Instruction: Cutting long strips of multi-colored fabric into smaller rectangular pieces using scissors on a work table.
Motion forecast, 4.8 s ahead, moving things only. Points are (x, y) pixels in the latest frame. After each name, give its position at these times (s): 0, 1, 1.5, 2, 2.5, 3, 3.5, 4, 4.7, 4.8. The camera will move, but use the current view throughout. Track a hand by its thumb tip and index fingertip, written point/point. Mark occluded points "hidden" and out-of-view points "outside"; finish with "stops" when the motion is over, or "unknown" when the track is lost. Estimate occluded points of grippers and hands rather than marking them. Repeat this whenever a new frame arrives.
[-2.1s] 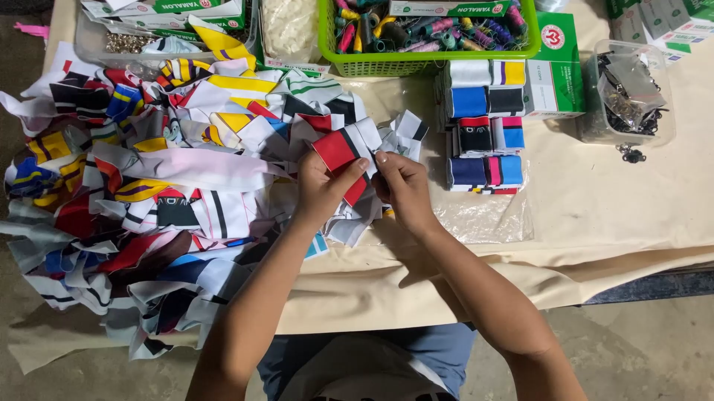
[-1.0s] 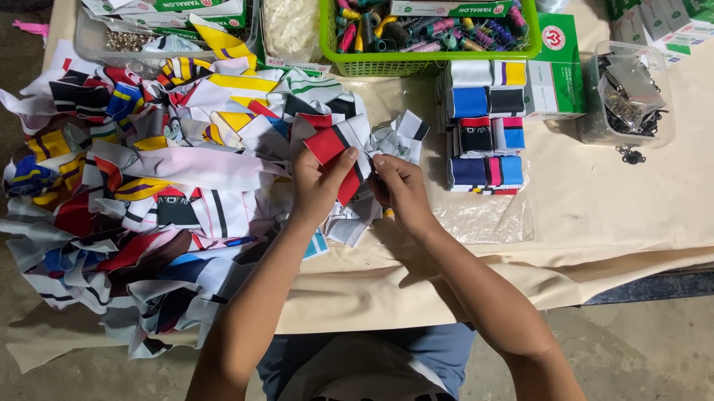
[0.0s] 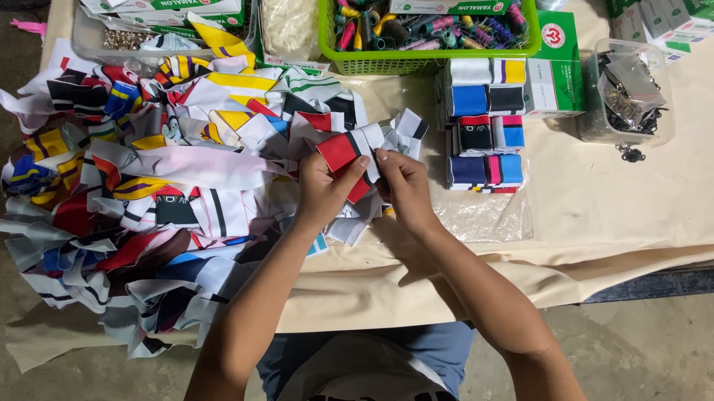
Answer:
red, black and white fabric strip: (350, 150) (354, 152) (355, 153) (355, 153) (358, 154) (360, 156) stops
left hand: (367, 158)/(363, 148) (370, 162)/(367, 156) (372, 163)/(369, 153) (374, 162)/(369, 150) (378, 163)/(375, 157) (381, 165)/(376, 158) (381, 165)/(377, 160) stops

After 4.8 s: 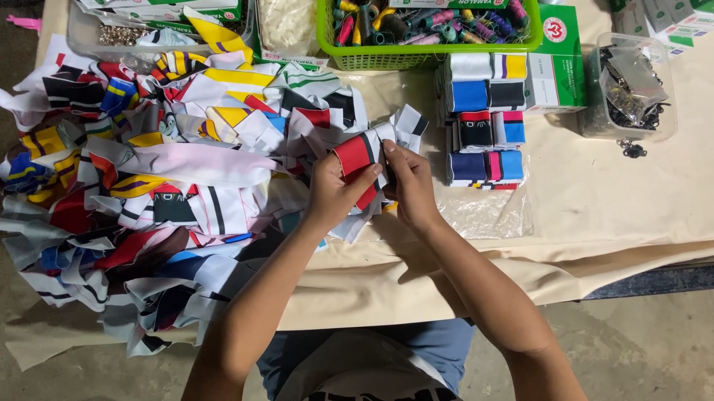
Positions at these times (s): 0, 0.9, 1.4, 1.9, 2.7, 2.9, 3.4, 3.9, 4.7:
red, black and white fabric strip: (363, 155) (364, 157) (363, 158) (359, 153) (370, 162) (365, 166) (350, 148) (284, 129) (352, 156)
black thread snips: (385, 154) (386, 154) (385, 155) (398, 149) (422, 134) (424, 147) (400, 156) (433, 133) (407, 144)
left hand: (382, 166)/(379, 160) (382, 170)/(379, 168) (381, 170)/(376, 167) (366, 169)/(368, 162) (345, 149)/(349, 203) (339, 150)/(382, 176) (341, 129)/(351, 139) (233, 105)/(234, 97) (363, 151)/(353, 156)
right hand: (386, 140)/(380, 171) (387, 139)/(381, 173) (386, 140)/(379, 172) (382, 150)/(385, 126) (399, 164)/(404, 152) (404, 184)/(405, 174) (373, 153)/(380, 158) (401, 141)/(405, 143) (382, 149)/(384, 152)

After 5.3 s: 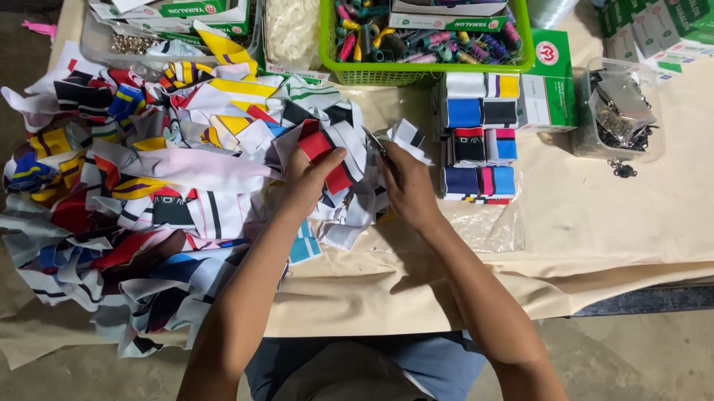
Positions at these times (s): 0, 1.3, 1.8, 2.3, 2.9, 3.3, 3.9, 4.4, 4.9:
red, black and white fabric strip: (334, 153) (334, 150) (335, 150) (337, 152) (339, 154) (342, 155) (343, 156) stops
black thread snips: (377, 147) (364, 163) (365, 163) (367, 163) (368, 163) stops
left hand: (353, 146)/(337, 139) (360, 170)/(349, 149) (373, 169)/(362, 152) (367, 174)/(356, 155) (367, 176)/(361, 154) (371, 177)/(365, 157) (375, 181)/(367, 156) (382, 184)/(372, 155) (379, 187)/(373, 159)
right hand: (381, 158)/(373, 145) (369, 157)/(370, 191) (372, 159)/(374, 192) stops

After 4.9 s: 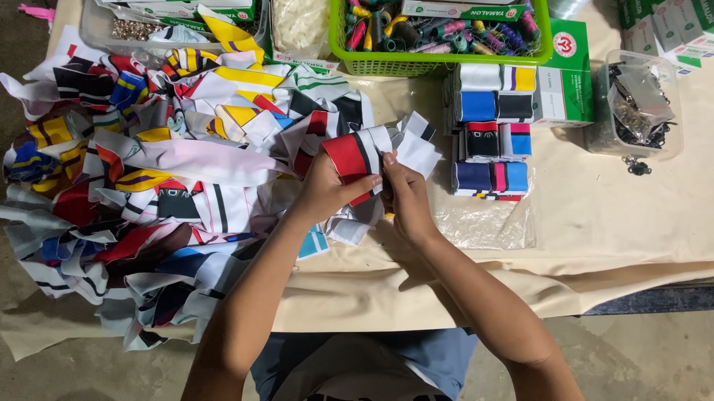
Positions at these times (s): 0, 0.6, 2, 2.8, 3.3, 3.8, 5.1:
red, black and white fabric strip: (357, 154) (358, 156) (355, 151) (361, 176) (352, 166) (369, 180) (341, 150)
black thread snips: (383, 160) (383, 162) (403, 165) (402, 155) (401, 159) (412, 155) (368, 159)
left hand: (389, 183)/(383, 154) (381, 183)/(376, 157) (373, 153)/(363, 176) (367, 141)/(372, 142) (364, 145)/(355, 146) (379, 155)/(363, 162) (354, 155)/(346, 136)
right hand: (388, 153)/(384, 190) (390, 153)/(383, 189) (370, 166)/(384, 181) (376, 162)/(392, 182) (369, 161)/(378, 180) (378, 152)/(383, 168) (377, 156)/(376, 189)

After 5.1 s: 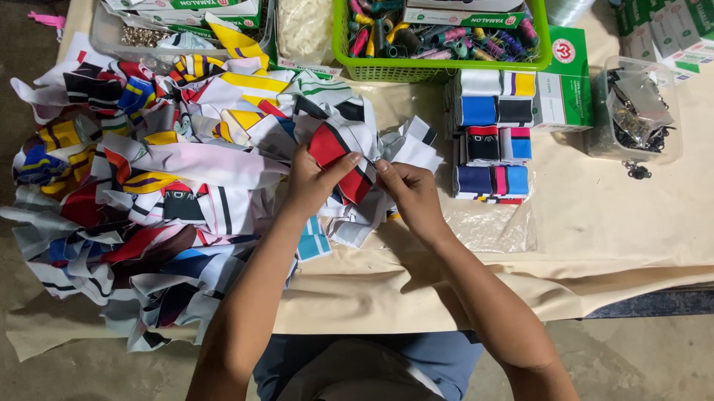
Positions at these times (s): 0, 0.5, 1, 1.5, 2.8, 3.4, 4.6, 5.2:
red, black and white fabric strip: (344, 154) (351, 151) (352, 153) (352, 153) (357, 157) (358, 157) (365, 159) (342, 158)
black thread snips: (370, 163) (382, 163) (380, 165) (380, 165) (383, 164) (383, 163) (391, 162) (399, 155)
left hand: (356, 159)/(349, 141) (370, 165)/(362, 149) (374, 164)/(366, 151) (372, 165)/(363, 149) (379, 167)/(375, 153) (386, 168)/(383, 152) (381, 180)/(378, 172) (333, 133)/(333, 124)
right hand: (379, 160)/(378, 193) (386, 156)/(378, 189) (384, 158)/(378, 190) (385, 157)/(378, 192) (387, 158)/(381, 191) (387, 155)/(384, 191) (394, 155)/(390, 190) (411, 150)/(391, 180)

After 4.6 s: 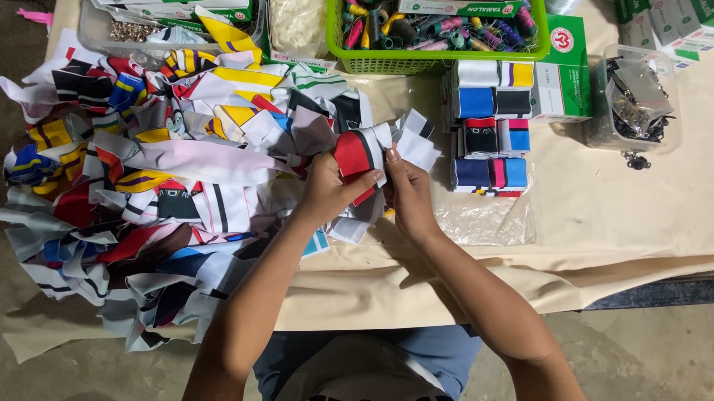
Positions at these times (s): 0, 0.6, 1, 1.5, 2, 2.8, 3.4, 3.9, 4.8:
red, black and white fabric strip: (361, 154) (338, 153) (351, 166) (341, 161) (300, 144) (358, 168) (340, 173) (354, 161) (343, 145)
black thread snips: (387, 157) (396, 150) (395, 155) (383, 162) (445, 142) (403, 144) (421, 189) (386, 165) (394, 153)
left hand: (377, 176)/(375, 167) (328, 128)/(328, 119) (361, 146)/(356, 149) (339, 131)/(341, 137) (275, 106)/(292, 120) (363, 150)/(363, 161) (334, 167)/(326, 154) (362, 142)/(357, 140) (361, 138)/(349, 129)
right hand: (391, 149)/(387, 185) (408, 144)/(387, 175) (372, 163)/(374, 159) (366, 180)/(381, 186) (412, 140)/(416, 135) (398, 149)/(390, 133) (411, 193)/(407, 199) (393, 175)/(379, 179) (402, 151)/(380, 179)

